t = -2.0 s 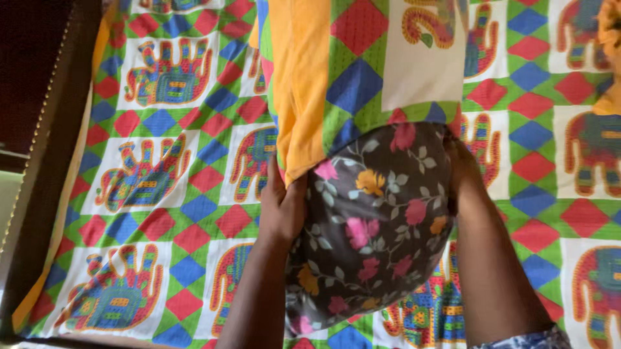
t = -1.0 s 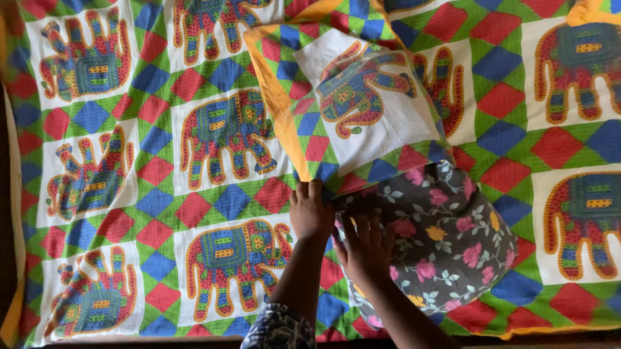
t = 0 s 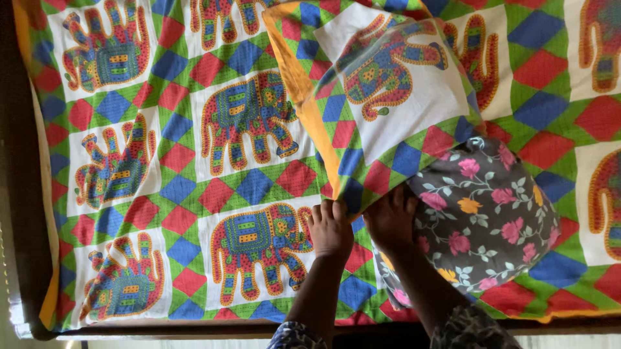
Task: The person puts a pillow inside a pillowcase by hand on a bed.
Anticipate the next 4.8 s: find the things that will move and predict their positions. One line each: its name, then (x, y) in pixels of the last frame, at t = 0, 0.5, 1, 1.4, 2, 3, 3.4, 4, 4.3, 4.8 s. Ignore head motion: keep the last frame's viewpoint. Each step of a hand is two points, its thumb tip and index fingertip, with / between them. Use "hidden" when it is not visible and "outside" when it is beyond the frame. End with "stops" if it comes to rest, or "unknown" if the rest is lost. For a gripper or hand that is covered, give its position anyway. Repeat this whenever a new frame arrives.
dark floral pillow: (471, 218) (465, 212) (480, 224) (505, 224) (466, 240) (453, 264) (423, 262) (462, 262) (439, 256) (441, 255)
elephant print pillowcase with orange border: (378, 92) (390, 98) (385, 109) (403, 88) (399, 88) (413, 114) (405, 117) (385, 126) (389, 129) (381, 135)
left hand: (343, 217)/(341, 206) (379, 233)/(384, 214) (369, 246)/(377, 235) (430, 208)/(429, 175) (478, 145)/(482, 135) (456, 225)/(462, 210) (368, 226)/(367, 213) (325, 251)/(321, 231) (326, 240)/(320, 228) (329, 248)/(327, 228)
right hand: (365, 210)/(372, 193) (375, 192)/(380, 174) (350, 208)/(359, 180) (426, 184)/(457, 150) (497, 176)/(502, 160) (449, 198)/(459, 178) (462, 207)/(471, 180) (398, 250)/(404, 234) (334, 266)/(353, 236) (344, 252)/(362, 230)

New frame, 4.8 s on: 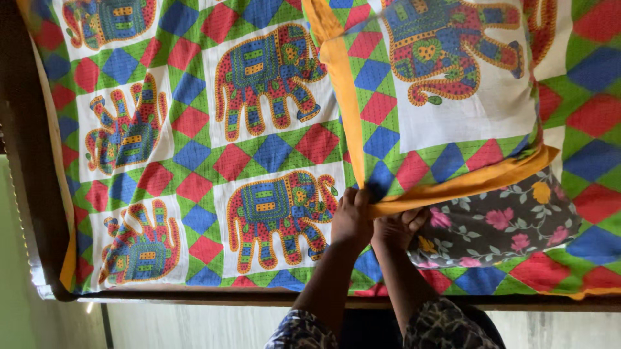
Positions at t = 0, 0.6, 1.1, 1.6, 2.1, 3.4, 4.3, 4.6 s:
dark floral pillow: (485, 223) (501, 230) (511, 236) (486, 235) (487, 232) (508, 235) (511, 246) (468, 258)
elephant print pillowcase with orange border: (437, 87) (427, 78) (445, 79) (440, 94) (445, 86) (465, 86) (467, 111) (472, 107)
left hand: (367, 212)/(365, 192) (367, 194)/(361, 182) (412, 214)/(420, 208) (385, 224)/(380, 213) (391, 214)/(391, 208) (424, 210)/(401, 190) (423, 257)/(421, 242) (447, 245)/(460, 227)
right hand: (376, 217)/(396, 195) (425, 216)/(423, 201) (439, 209)/(444, 205) (402, 218)/(403, 212) (407, 216)/(408, 208) (451, 209)/(453, 202) (430, 228)/(436, 215) (488, 216)/(509, 199)

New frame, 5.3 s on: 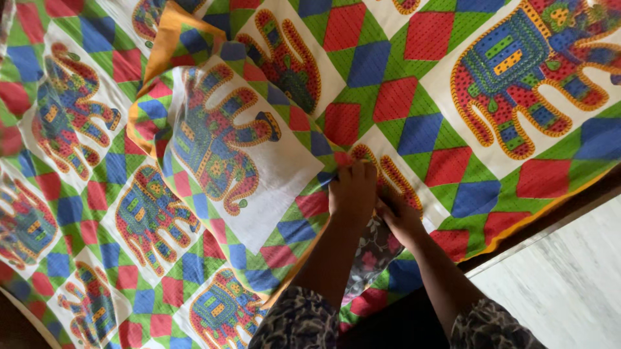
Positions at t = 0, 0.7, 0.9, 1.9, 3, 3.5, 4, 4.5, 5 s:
dark floral pillow: (372, 252) (321, 273) (312, 272) (357, 248) (313, 278) (305, 281) (314, 272) (312, 273) (387, 218)
elephant print pillowcase with orange border: (238, 160) (247, 163) (248, 162) (266, 154) (241, 156) (240, 156) (233, 163) (230, 171) (242, 190)
left hand: (367, 182)/(363, 165) (392, 235)/(391, 233) (374, 238)/(377, 223) (281, 289)/(276, 279) (252, 269)/(253, 265) (260, 269)/(254, 258) (257, 277)/(244, 260) (248, 285)/(257, 279) (304, 324)/(291, 323)
right hand: (379, 206)/(379, 190) (349, 236)/(354, 220) (360, 197)/(366, 188) (339, 251)/(360, 239) (329, 281)/(295, 257) (328, 281)/(288, 258) (335, 270)/(300, 253) (289, 284)/(291, 253) (304, 235)/(297, 233)

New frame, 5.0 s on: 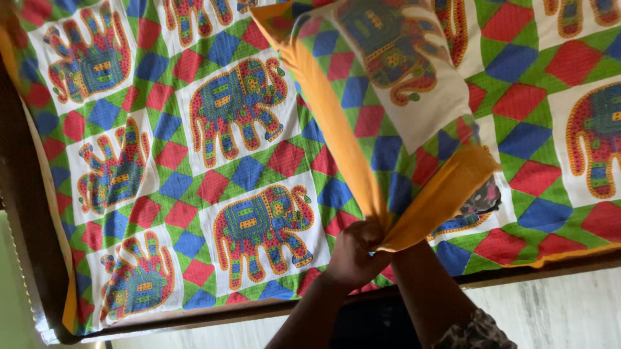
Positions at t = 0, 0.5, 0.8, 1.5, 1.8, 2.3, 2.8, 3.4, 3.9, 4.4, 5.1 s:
dark floral pillow: (480, 201) (463, 217) (469, 212) hidden hidden hidden hidden (411, 235) (442, 288) (428, 334) (504, 334)
elephant print pillowcase with orange border: (388, 107) (384, 108) (384, 105) (378, 104) (396, 114) (388, 112) (371, 113) (383, 176) outside outside outside
left hand: (387, 252)/(375, 246) (377, 256)/(360, 230) (455, 234)/(446, 210) (502, 194)/(498, 192) (528, 243)/(523, 237) (444, 247)/(447, 209) (351, 246)/(346, 240) (318, 261)/(323, 252) (134, 332)/(165, 332) outside outside
right hand: (384, 189)/(375, 186) (395, 233)/(388, 229) (476, 220)/(448, 207) (451, 216)/(454, 208) (460, 213)/(458, 203) (499, 182)/(497, 172) (481, 169)/(478, 167) (508, 186)/(497, 177) outside outside unknown

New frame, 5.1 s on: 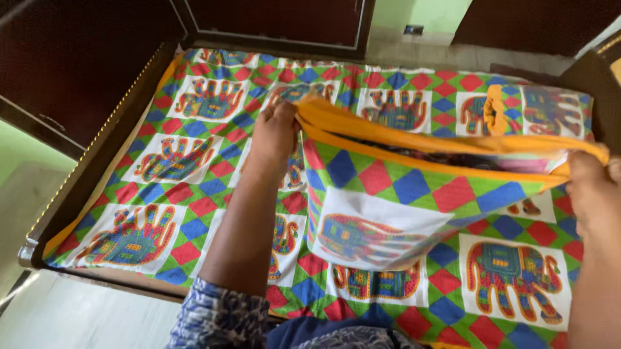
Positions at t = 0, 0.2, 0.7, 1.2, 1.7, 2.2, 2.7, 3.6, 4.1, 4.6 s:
dark floral pillow: (446, 160) (440, 169) (418, 174) (401, 174) hidden hidden hidden hidden hidden hidden
elephant print pillowcase with orange border: (408, 199) (430, 205) (412, 197) (394, 210) (390, 186) (382, 190) (371, 179) (387, 181) (394, 186) (388, 191)
left hand: (289, 107)/(298, 119) (277, 94)/(286, 106) (278, 103)/(287, 114) (286, 132)/(295, 136) (305, 121)/(310, 122) (291, 173)/(298, 171) (291, 172)/(298, 172) (358, 172)/(363, 119) (351, 177)/(358, 130) (348, 189)/(353, 150)
right hand: (570, 152)/(556, 155) (568, 153)/(557, 158) (562, 150)/(558, 157) (543, 176)/(538, 177) (539, 163)/(533, 156) (494, 247)/(483, 230) (418, 180)/(433, 134) (433, 187)/(442, 160) (437, 201)/(447, 147) (432, 211)/(443, 158)

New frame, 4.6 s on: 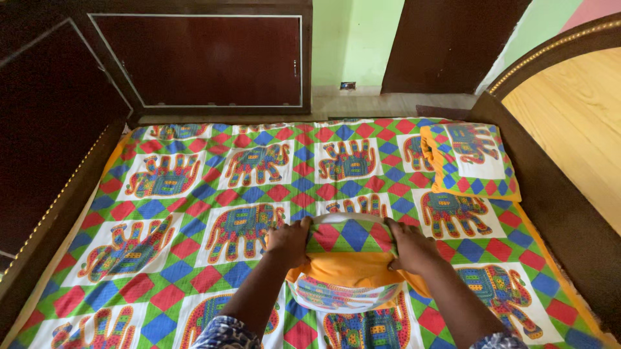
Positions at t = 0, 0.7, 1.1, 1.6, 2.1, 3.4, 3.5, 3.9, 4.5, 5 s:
elephant print pillowcase with orange border: (347, 260) (336, 273) (342, 285) (350, 302) (352, 295) (348, 261) (348, 258) (347, 253) (402, 236) (495, 176)
left hand: (308, 265)/(307, 223) (295, 282)/(298, 237) (299, 297)/(301, 250) (304, 302)/(311, 264) (309, 300)/(312, 266) (312, 271)/(312, 239) (312, 270)/(311, 239) (316, 256)/(317, 243) (366, 238)/(366, 219) (450, 183)/(456, 159)
right hand: (392, 273)/(389, 219) (376, 291)/(375, 244) (380, 308)/(381, 257) (388, 325)/(387, 273) (392, 318)/(390, 267) (378, 259)/(370, 237) (379, 254)/(368, 236) (374, 251)/(365, 233) (432, 243)/(431, 220) (527, 193)/(543, 173)

